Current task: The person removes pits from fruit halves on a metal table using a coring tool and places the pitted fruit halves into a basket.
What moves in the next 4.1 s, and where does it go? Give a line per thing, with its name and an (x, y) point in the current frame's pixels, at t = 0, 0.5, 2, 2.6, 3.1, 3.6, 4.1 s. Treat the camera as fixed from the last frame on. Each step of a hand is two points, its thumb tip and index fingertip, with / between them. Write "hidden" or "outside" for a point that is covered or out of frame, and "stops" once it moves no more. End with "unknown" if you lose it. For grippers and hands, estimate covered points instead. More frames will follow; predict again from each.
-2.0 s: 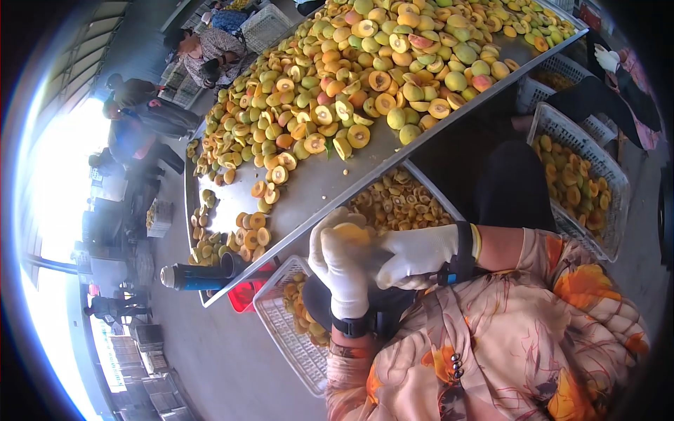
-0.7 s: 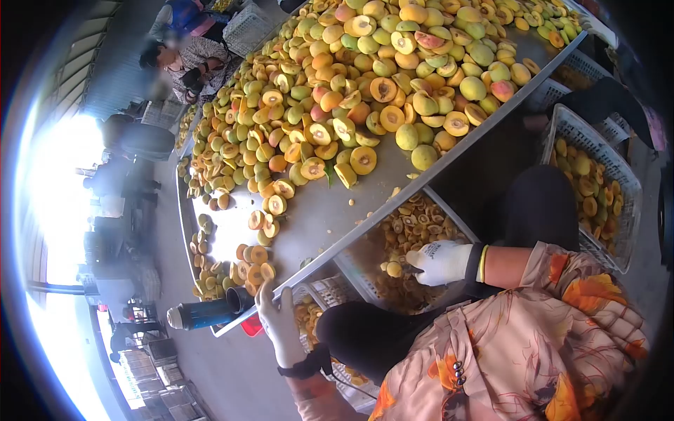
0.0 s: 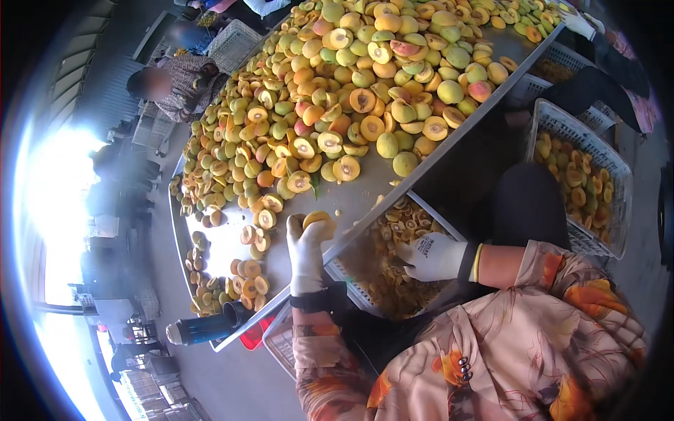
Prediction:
metal coring tool: (396, 260) (373, 319) (376, 321) (369, 340) (398, 274) (396, 239) (378, 301)
yellow peach half: (318, 222) (343, 290) (346, 290) (328, 310) hidden hidden hidden
yellow peach half: (347, 168) (347, 168) (347, 168) (347, 168) (347, 168) (342, 182) (350, 287)
left hand: (323, 222)/(317, 217) (324, 305)/(336, 283) (321, 317)/(329, 286) (293, 317)/(318, 299) (299, 245)/(281, 232) (352, 187)/(338, 173) (323, 293)/(336, 266)
right hand: (413, 268)/(411, 257) (373, 323)/(376, 317) (381, 340)/(383, 334) (402, 359)/(403, 353) (414, 278)/(411, 271) (401, 252)/(400, 243) (377, 310)/(374, 294)

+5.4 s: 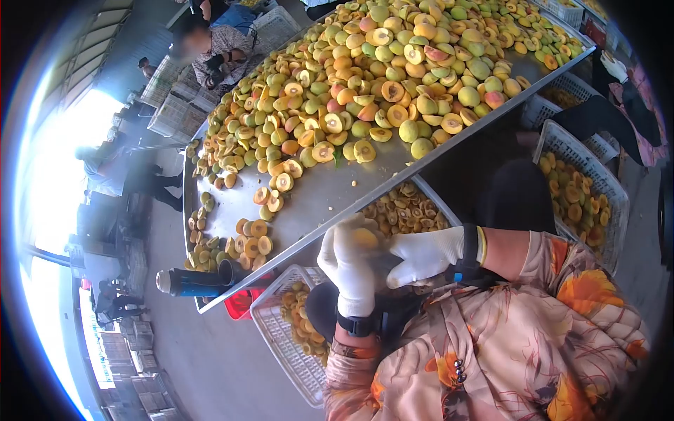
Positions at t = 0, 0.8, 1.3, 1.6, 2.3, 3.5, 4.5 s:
metal coring tool: (383, 261) (390, 268) (405, 248) (400, 247) (370, 283) (394, 265) (388, 229)
yellow peach half: (362, 238) (285, 289) hidden hidden hidden hidden hidden
yellow peach half: (259, 227) (259, 227) (259, 227) (270, 231) (338, 267) (302, 285) hidden
left hand: (336, 225)/(358, 222) (268, 273)/(285, 269) (269, 239)/(259, 242) (274, 230)/(265, 227) (309, 272)/(325, 250) (277, 275)/(296, 268) (288, 198)/(274, 197)
right hand: (392, 284)/(390, 281) (410, 281)/(412, 275) (409, 255)/(412, 246) (403, 256)/(406, 245) (365, 296)/(354, 272) (411, 276)/(412, 268) (392, 240)/(386, 229)

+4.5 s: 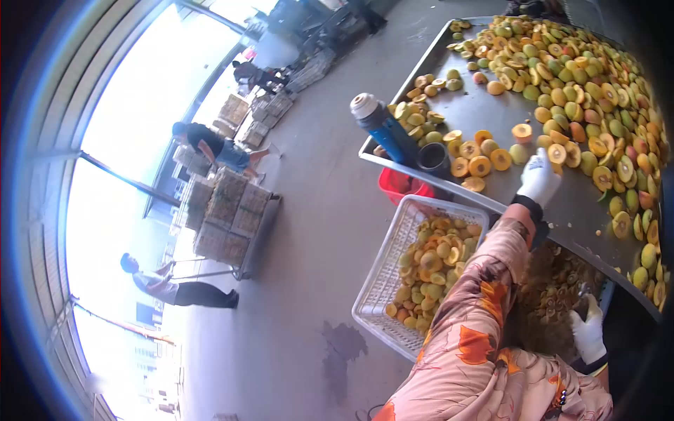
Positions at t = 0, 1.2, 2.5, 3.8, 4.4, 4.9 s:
metal coring tool: (581, 302) (612, 358) (585, 374) (612, 324) (575, 351) (567, 360)
yellow peach half: (539, 156) (597, 341) (603, 345) hidden hidden hidden
yellow peach half: (622, 224) (622, 224) (622, 224) (617, 233) (591, 332) (586, 341)
left hand: (555, 176)/(543, 158) (597, 342)/(600, 333) (613, 329)/(615, 324) (621, 235)/(619, 226) (598, 315)/(607, 309) (595, 326)/(600, 318)
right hand: (574, 313)/(581, 300) (589, 370)/(605, 361) (560, 405)/(559, 402) (604, 331)/(609, 324) (568, 355)/(581, 342) (556, 366)/(561, 355)

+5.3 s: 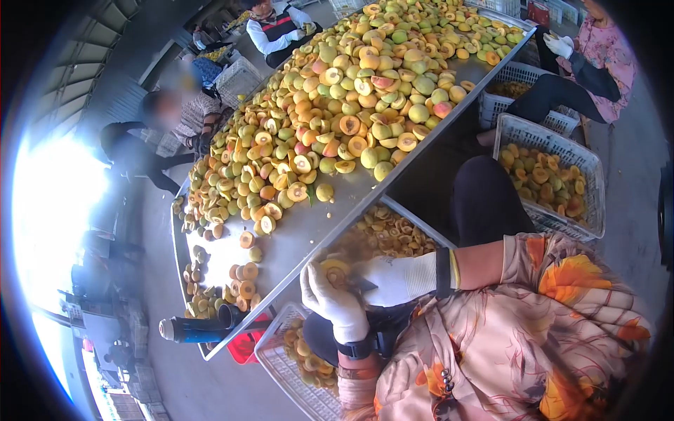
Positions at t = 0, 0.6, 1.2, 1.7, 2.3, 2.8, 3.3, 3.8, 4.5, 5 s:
metal coring tool: (360, 283) (359, 276) (366, 265) (364, 258) (377, 261) (368, 244) (353, 265) (363, 290) (365, 286) (360, 280)
yellow peach half: (334, 273) (336, 262) (343, 250) (349, 247) hidden hidden hidden hidden hidden hidden
yellow peach half: (268, 224) (268, 224) (268, 224) (268, 224) (268, 224) (273, 219) (324, 252) (333, 278) (340, 264) (343, 264)
left hand: (309, 266)/(321, 252) (314, 254)/(327, 244) (317, 238)/(337, 234) (317, 237)/(342, 229) (259, 247)/(251, 244) (280, 220)/(273, 214) (303, 250)/(317, 234) (307, 282)/(321, 262) (307, 255)/(337, 248) (321, 255)/(347, 254)
right hand: (360, 296)/(354, 288) (361, 293)/(351, 283) (375, 285)/(372, 285) (388, 283)/(392, 281) (386, 262)/(385, 259) (375, 251)/(375, 242) (352, 275)/(335, 250) (363, 300)/(344, 280) (371, 302)/(332, 279) (382, 307)/(383, 304)

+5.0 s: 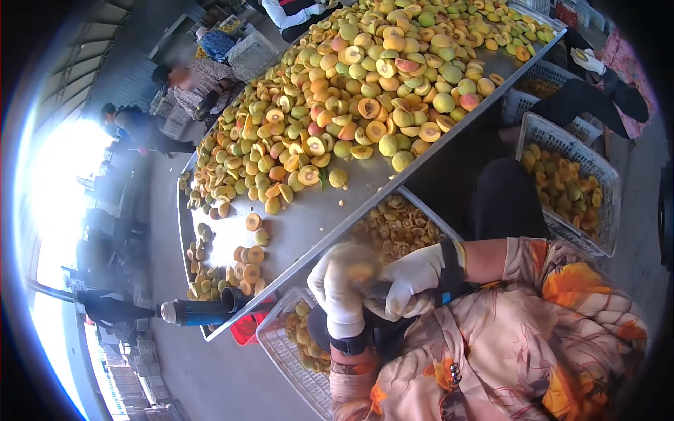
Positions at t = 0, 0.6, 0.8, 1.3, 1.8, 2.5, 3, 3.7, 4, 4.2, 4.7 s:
metal coring tool: (374, 288) (396, 260) (380, 252) (384, 254) (370, 249) (379, 293) (380, 284) (392, 254) (383, 217) (375, 199) (379, 240)
yellow peach half: hidden hidden hidden (290, 195) (307, 228) (350, 278) (326, 267) hidden hidden hidden hidden
yellow peach half: (309, 176) (309, 176) (309, 176) (309, 176) (309, 176) (309, 176) (309, 176) (311, 173) (316, 186) (327, 203) (361, 243)
left hand: (334, 262)/(362, 259) (278, 300)/(280, 298) (269, 246)/(261, 239) (295, 196)/(283, 188) (293, 221)/(306, 209) (329, 276)/(340, 259) (293, 261)/(310, 244) (313, 180)/(300, 164) (319, 187)/(312, 185) (331, 206)/(329, 194) (374, 245)/(366, 227)
right hand: (395, 319)/(396, 315) (403, 264)/(402, 256) (390, 257)/(391, 250) (392, 258)/(389, 252) (377, 261)/(373, 244) (385, 306)/(376, 299) (403, 306)/(398, 302) (407, 257)/(402, 251) (388, 228)/(386, 217) (375, 214)/(372, 203) (382, 248)/(379, 235)

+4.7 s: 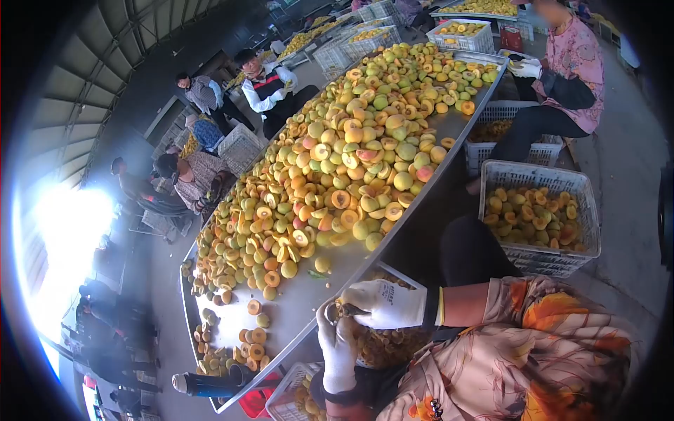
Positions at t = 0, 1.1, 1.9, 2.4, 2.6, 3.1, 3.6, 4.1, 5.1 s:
metal coring tool: (348, 309) (347, 336) (352, 327) (357, 316) (355, 317) (363, 315) (358, 325) (387, 319) (357, 308)
yellow peach half: (336, 314) (325, 327) (328, 315) (337, 300) (332, 301) (345, 305) (312, 325) hidden hidden
yellow peach half: (273, 279) (273, 279) (273, 279) (273, 279) (273, 279) (273, 279) (273, 279) (273, 279) (315, 310)
left hand: (345, 314)/(338, 301) (302, 325)/(313, 314) (315, 310)/(323, 302) (317, 293)/(327, 288) (304, 296)/(327, 287) (316, 294)/(344, 291) (282, 323)/(302, 312) (263, 368)/(257, 366) (301, 309)/(305, 296)
right hand: (352, 315)/(346, 306) (349, 348)/(348, 338) (361, 344)/(360, 337) (366, 336)/(363, 335) (369, 335)/(369, 335) (378, 339)/(386, 334) (378, 343)/(376, 339) (398, 319)/(396, 316) (358, 320)/(361, 306)

